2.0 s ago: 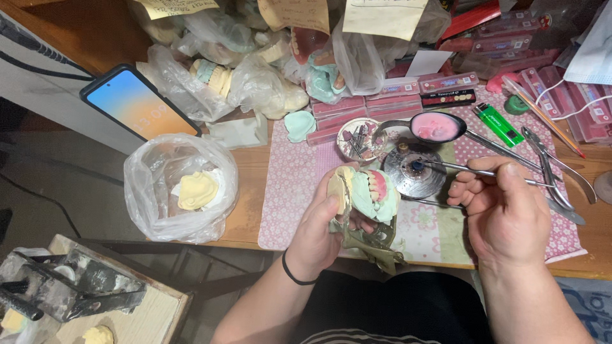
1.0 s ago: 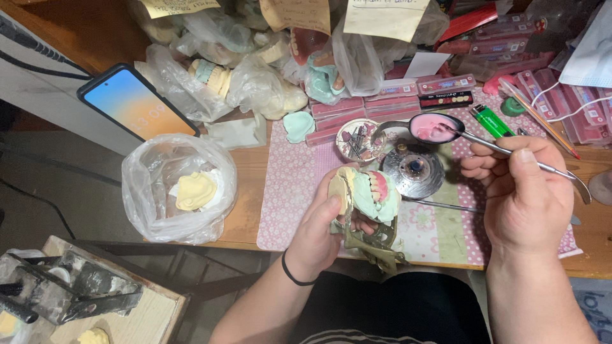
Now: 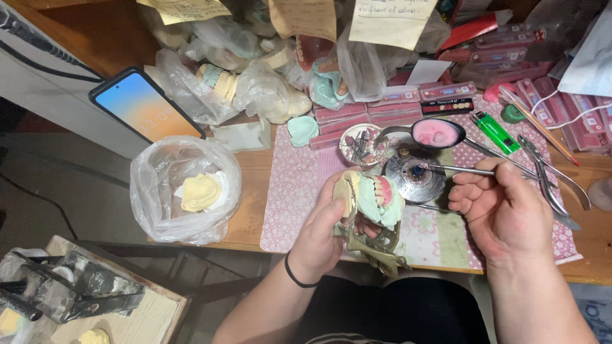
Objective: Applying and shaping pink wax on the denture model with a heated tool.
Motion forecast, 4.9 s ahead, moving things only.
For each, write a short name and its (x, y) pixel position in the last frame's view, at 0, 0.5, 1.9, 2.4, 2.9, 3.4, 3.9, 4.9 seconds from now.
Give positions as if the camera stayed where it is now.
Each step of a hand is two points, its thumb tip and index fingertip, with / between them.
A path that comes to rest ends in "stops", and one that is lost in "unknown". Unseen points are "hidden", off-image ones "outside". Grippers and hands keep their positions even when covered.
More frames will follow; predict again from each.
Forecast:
metal wax spatula: (478, 171) (477, 172) (465, 193) (460, 194) (462, 203) (463, 202) (455, 187) (499, 197)
right hand: (500, 166)/(479, 169) (501, 167)/(478, 170) (495, 183)/(468, 185) (481, 188)/(461, 188) (478, 203)/(461, 199) (482, 198)/(462, 198) (478, 178)/(460, 181) (504, 192)/(482, 188)

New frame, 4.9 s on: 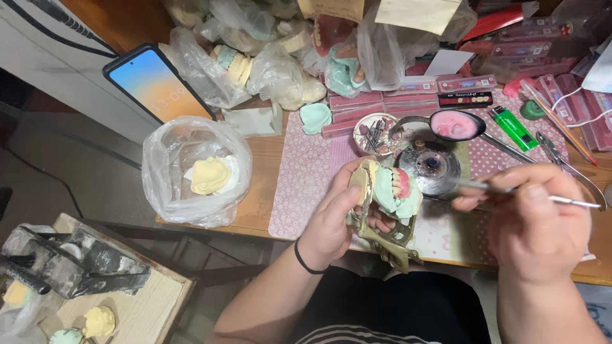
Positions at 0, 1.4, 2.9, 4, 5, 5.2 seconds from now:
metal wax spatula: (519, 193) (535, 148) (491, 164) (477, 188) (483, 205) (486, 207)
right hand: (525, 187)/(501, 184) (548, 144)/(527, 142) (518, 160)/(492, 162) (504, 184)/(481, 184) (502, 209)/(483, 202) (501, 213)/(484, 205)

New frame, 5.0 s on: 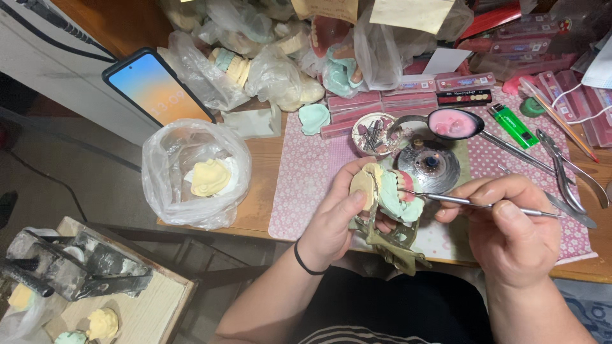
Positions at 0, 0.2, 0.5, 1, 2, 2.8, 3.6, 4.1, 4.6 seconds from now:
metal wax spatula: (480, 204) (483, 206) (483, 209) (483, 200) (474, 193) (477, 200) (481, 195) (505, 168) (508, 169)
right hand: (499, 207)/(480, 201) (498, 211)/(481, 204) (498, 215)/(480, 206) (506, 200)/(482, 197) (500, 189)/(476, 187) (503, 196)/(475, 195) (505, 191)/(479, 190) (524, 160)/(497, 162) (529, 162)/(500, 163)

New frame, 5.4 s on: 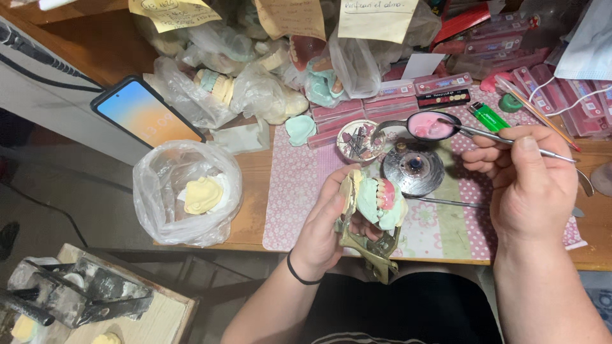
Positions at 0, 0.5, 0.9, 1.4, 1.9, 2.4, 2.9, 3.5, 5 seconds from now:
metal wax spatula: (507, 140) (503, 143) (500, 141) (505, 141) (499, 145) (501, 146) (491, 146) (477, 160) (455, 185)
right hand: (521, 135)/(505, 138) (516, 138)/(499, 139) (522, 132)/(498, 134) (525, 133)/(500, 136) (517, 137)/(498, 140) (521, 140)/(500, 142) (517, 139)/(492, 142) (504, 152)/(479, 159) (482, 172)/(461, 174)

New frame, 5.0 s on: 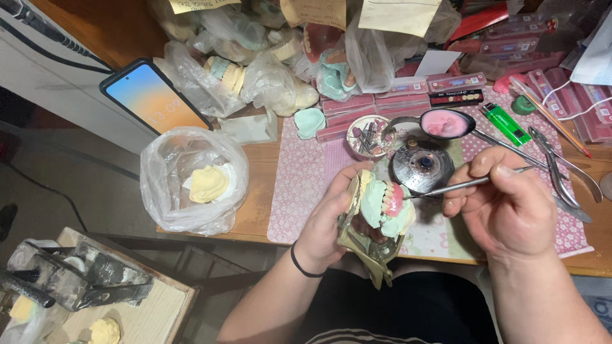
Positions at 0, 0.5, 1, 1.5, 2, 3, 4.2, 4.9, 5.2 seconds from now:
metal wax spatula: (469, 183) (484, 179) (489, 174) (493, 164) (497, 166) (496, 166) (484, 195) (465, 191) (466, 191)
right hand: (497, 171)/(476, 172) (500, 171)/(489, 164) (502, 166)/(491, 157) (527, 151)/(494, 157) (517, 155)/(495, 159) (517, 157)/(496, 160) (505, 189)/(485, 189) (490, 178)/(468, 186) (492, 183)/(469, 187)

